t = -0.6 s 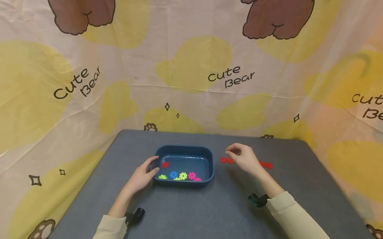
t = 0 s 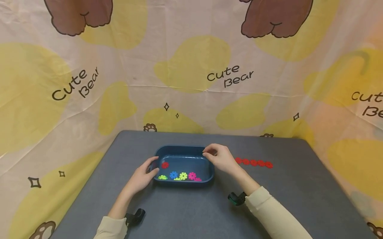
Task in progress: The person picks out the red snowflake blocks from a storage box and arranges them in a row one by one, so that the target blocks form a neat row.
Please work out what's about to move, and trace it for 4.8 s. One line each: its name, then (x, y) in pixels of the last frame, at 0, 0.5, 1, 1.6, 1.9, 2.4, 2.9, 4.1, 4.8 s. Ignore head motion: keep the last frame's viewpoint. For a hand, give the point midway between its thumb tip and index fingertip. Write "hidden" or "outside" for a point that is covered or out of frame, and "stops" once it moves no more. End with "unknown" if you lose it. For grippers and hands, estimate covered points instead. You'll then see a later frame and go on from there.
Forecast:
red snowflake block: (165, 165) (165, 165) (165, 165) (165, 165) (165, 165) (165, 165) (166, 166) (173, 167) (194, 170)
right hand: (201, 155) (183, 157) (169, 158) (162, 164) (162, 165) (161, 166) (163, 167) (169, 168) (189, 173)

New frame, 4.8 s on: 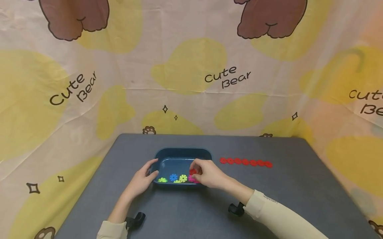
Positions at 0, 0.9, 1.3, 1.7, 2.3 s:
red snowflake block: (193, 172) (239, 169) (256, 164) (270, 161) (277, 164)
right hand: (189, 174) (236, 170) (254, 166) (268, 162) (275, 165)

